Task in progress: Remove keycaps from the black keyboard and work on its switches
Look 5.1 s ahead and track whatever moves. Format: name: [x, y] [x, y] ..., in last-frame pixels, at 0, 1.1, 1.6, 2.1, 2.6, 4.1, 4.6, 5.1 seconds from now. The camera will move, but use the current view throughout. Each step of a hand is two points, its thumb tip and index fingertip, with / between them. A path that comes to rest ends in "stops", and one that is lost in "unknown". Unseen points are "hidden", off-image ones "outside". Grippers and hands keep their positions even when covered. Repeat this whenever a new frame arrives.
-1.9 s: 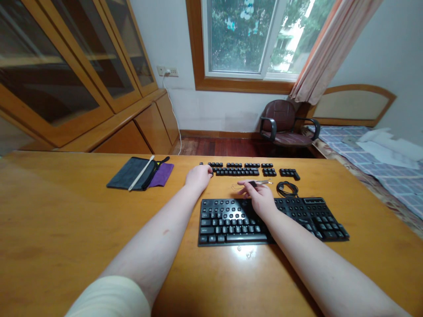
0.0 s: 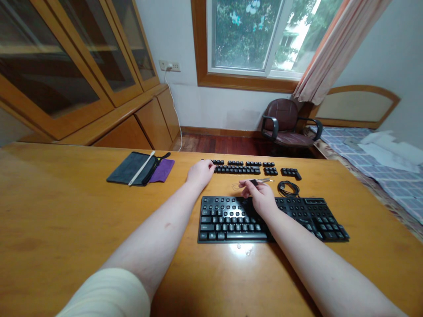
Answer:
wire keycap puller: [254, 182] [229, 198] [224, 209] [227, 204] [261, 178] [253, 180] stops
black keycap: hidden hidden hidden hidden [241, 179] [216, 169] [210, 171] [211, 170]
left hand: [215, 167]/[212, 168] [219, 164]/[218, 170] [230, 171]/[227, 178] [239, 190]/[234, 194] [239, 188]/[243, 179] [214, 171]/[216, 169] [210, 174]/[209, 174] [210, 173]/[210, 171]
right hand: [246, 180]/[239, 185] [227, 202]/[222, 204] [220, 215]/[216, 217] [226, 207]/[220, 210] [257, 177]/[252, 176] [247, 181]/[241, 180] stops

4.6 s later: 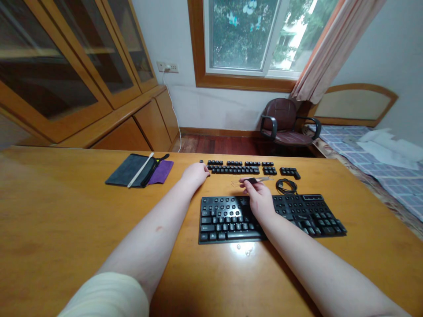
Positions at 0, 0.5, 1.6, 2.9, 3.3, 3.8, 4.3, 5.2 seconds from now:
wire keycap puller: [252, 180] [251, 180] [251, 180] [250, 180] [248, 182] [243, 185] [242, 185] [236, 190]
left hand: [209, 174]/[208, 175] [209, 173]/[209, 172] [208, 172]/[208, 171] [208, 172]/[209, 171] [210, 165]/[206, 169] [205, 168]/[207, 167] [206, 168]/[207, 167] [204, 162]/[208, 162]
right hand: [246, 181]/[240, 181] [246, 181]/[239, 182] [245, 181]/[239, 182] [244, 181]/[239, 182] [242, 183]/[237, 183] [236, 189]/[232, 188] [236, 189]/[232, 187] [231, 197]/[228, 192]

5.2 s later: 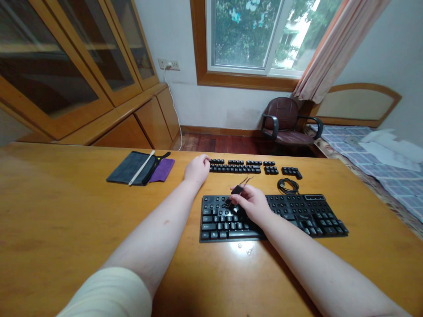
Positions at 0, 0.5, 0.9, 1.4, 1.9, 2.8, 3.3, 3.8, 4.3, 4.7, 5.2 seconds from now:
wire keycap puller: [238, 189] [227, 199] [223, 200] [221, 203] [242, 184] [241, 189] [240, 194] [236, 200] [239, 196] stops
black keycap: hidden hidden hidden hidden [226, 188] [221, 189] [222, 187] [214, 180] [205, 175] [205, 176] [203, 170]
left hand: [206, 161]/[209, 160] [211, 161]/[215, 160] [220, 191]/[224, 193] [223, 196]/[230, 196] [223, 199]/[229, 187] [223, 194]/[222, 189] [223, 192]/[224, 186] [212, 179]/[213, 176] [205, 176]/[206, 175] [204, 174]/[204, 175] [202, 170]/[202, 169]
right hand: [232, 196]/[230, 191] [223, 206]/[219, 205] [219, 206]/[221, 209] [216, 211]/[214, 214] [232, 187]/[230, 187] [230, 192]/[227, 190] [230, 195]/[226, 190] [227, 200]/[221, 195] stops

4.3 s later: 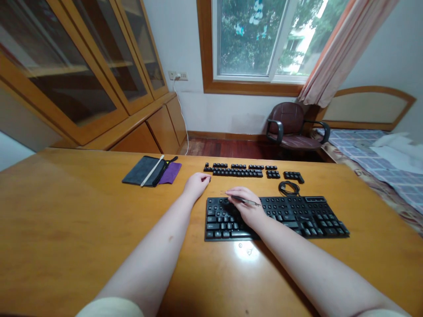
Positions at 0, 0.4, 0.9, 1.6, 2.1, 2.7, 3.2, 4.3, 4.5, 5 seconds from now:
wire keycap puller: [239, 198] [239, 199] [239, 199] [239, 199] [238, 199] [239, 198] [238, 198] [237, 197] [230, 205] [227, 205]
right hand: [230, 199]/[226, 195] [230, 199]/[226, 196] [230, 199]/[226, 197] [230, 199]/[226, 197] [229, 199]/[226, 197] [229, 199]/[225, 196] [229, 200]/[225, 197] [230, 198]/[229, 210] [224, 207]/[222, 210] [221, 210]/[218, 211]

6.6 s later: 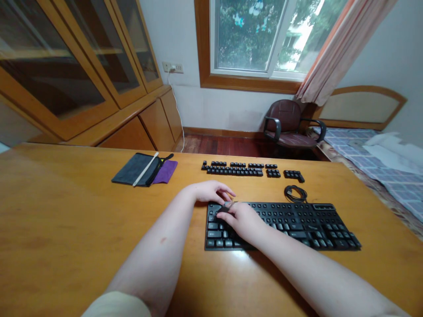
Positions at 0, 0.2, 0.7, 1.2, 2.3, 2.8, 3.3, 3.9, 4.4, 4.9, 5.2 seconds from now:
black keyboard: [281, 225] [285, 227] [291, 230] stops
wire keycap puller: [225, 209] [226, 208] [228, 201] [229, 203] [226, 205] [227, 206] [229, 206] [235, 199] [251, 183] [250, 185] [249, 188]
black keycap: hidden hidden hidden hidden hidden hidden hidden [226, 204] [236, 188] stops
left hand: [224, 206]/[236, 198] [228, 205]/[238, 198] [232, 200]/[236, 200] [231, 201]/[236, 199] [232, 201]/[237, 199] [232, 201]/[237, 199] [233, 201]/[238, 199] [232, 202]/[236, 201] [236, 201]/[241, 190] [235, 190]/[237, 185] [235, 189]/[237, 185]
right hand: [218, 216]/[222, 221] [220, 215]/[224, 220] [224, 206]/[225, 211] [226, 209]/[221, 209] [223, 211]/[218, 214] [224, 210]/[218, 213] [226, 209]/[220, 211] [231, 202]/[226, 203] [245, 184]/[241, 183] [243, 186]/[238, 184] [243, 189]/[238, 186]

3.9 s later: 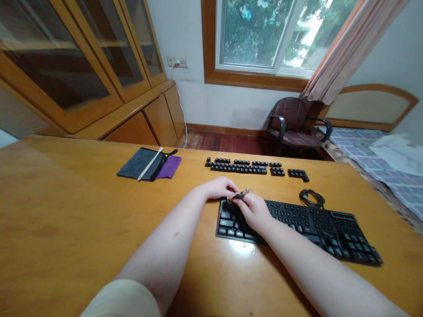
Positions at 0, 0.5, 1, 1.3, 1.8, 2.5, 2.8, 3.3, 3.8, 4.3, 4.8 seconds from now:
wire keycap puller: [239, 195] [255, 180] [254, 182] [253, 186] [250, 189] stops
black keycap: [229, 201] [239, 185] [239, 185] [239, 185] [233, 175] [203, 169] [205, 168] stops
left hand: [235, 199]/[238, 198] [239, 198]/[244, 188] [239, 186]/[241, 182] [239, 186]/[240, 182] [235, 180]/[234, 174] [202, 171]/[201, 168] [203, 170]/[202, 166] stops
right hand: [235, 199]/[229, 199] [249, 181]/[244, 181] [247, 183]/[242, 181] [247, 186]/[242, 183] [246, 190]/[240, 184] stops

